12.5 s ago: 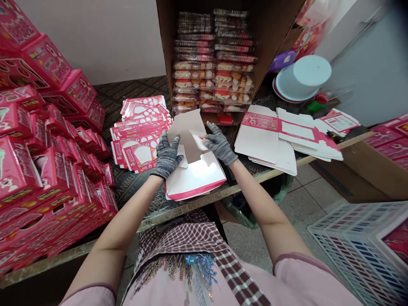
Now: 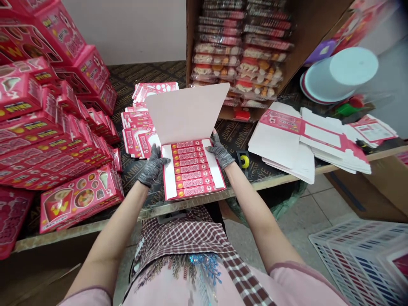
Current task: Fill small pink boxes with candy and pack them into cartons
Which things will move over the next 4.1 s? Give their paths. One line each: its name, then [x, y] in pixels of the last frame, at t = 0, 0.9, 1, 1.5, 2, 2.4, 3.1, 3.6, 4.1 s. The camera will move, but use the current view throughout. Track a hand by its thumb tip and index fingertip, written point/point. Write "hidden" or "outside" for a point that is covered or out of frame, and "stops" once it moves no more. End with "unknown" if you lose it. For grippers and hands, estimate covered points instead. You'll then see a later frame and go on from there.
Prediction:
pink carton with bear lid: [191, 162] [192, 172] [192, 172] [192, 171] [191, 171] [194, 170] [191, 171] stops
left hand: [169, 157]/[161, 140] [179, 203]/[182, 190] [178, 204]/[181, 192] [179, 198]/[180, 193] [178, 202]/[179, 198] [179, 201]/[182, 195] [178, 205]/[179, 199] [188, 198]/[193, 193] [209, 192]/[214, 191]
right hand: [203, 145]/[208, 131] [212, 200]/[209, 178] [214, 200]/[209, 179] [215, 188]/[209, 184] [217, 190]/[210, 185] [222, 186]/[215, 184] [217, 191]/[211, 190] [229, 185]/[231, 182] [223, 192]/[219, 190]

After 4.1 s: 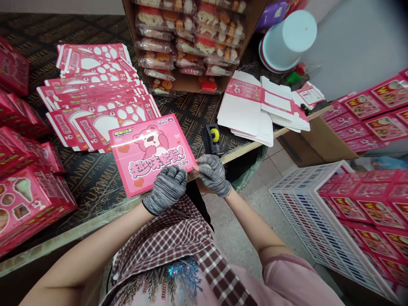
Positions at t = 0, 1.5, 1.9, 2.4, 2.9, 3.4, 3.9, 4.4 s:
left hand: [179, 175]/[186, 173] [184, 164]/[192, 158] [180, 167]/[183, 163] [183, 170]/[184, 165] [181, 166]/[186, 162] [181, 166]/[185, 162] [182, 165]/[186, 162] [148, 185]/[152, 179]
right hand: [195, 172]/[191, 171] [224, 159]/[225, 163] [205, 167]/[198, 168] [189, 169]/[186, 173] [220, 152]/[221, 152] [225, 156]/[223, 158] [229, 162]/[227, 164] [167, 188]/[162, 187]

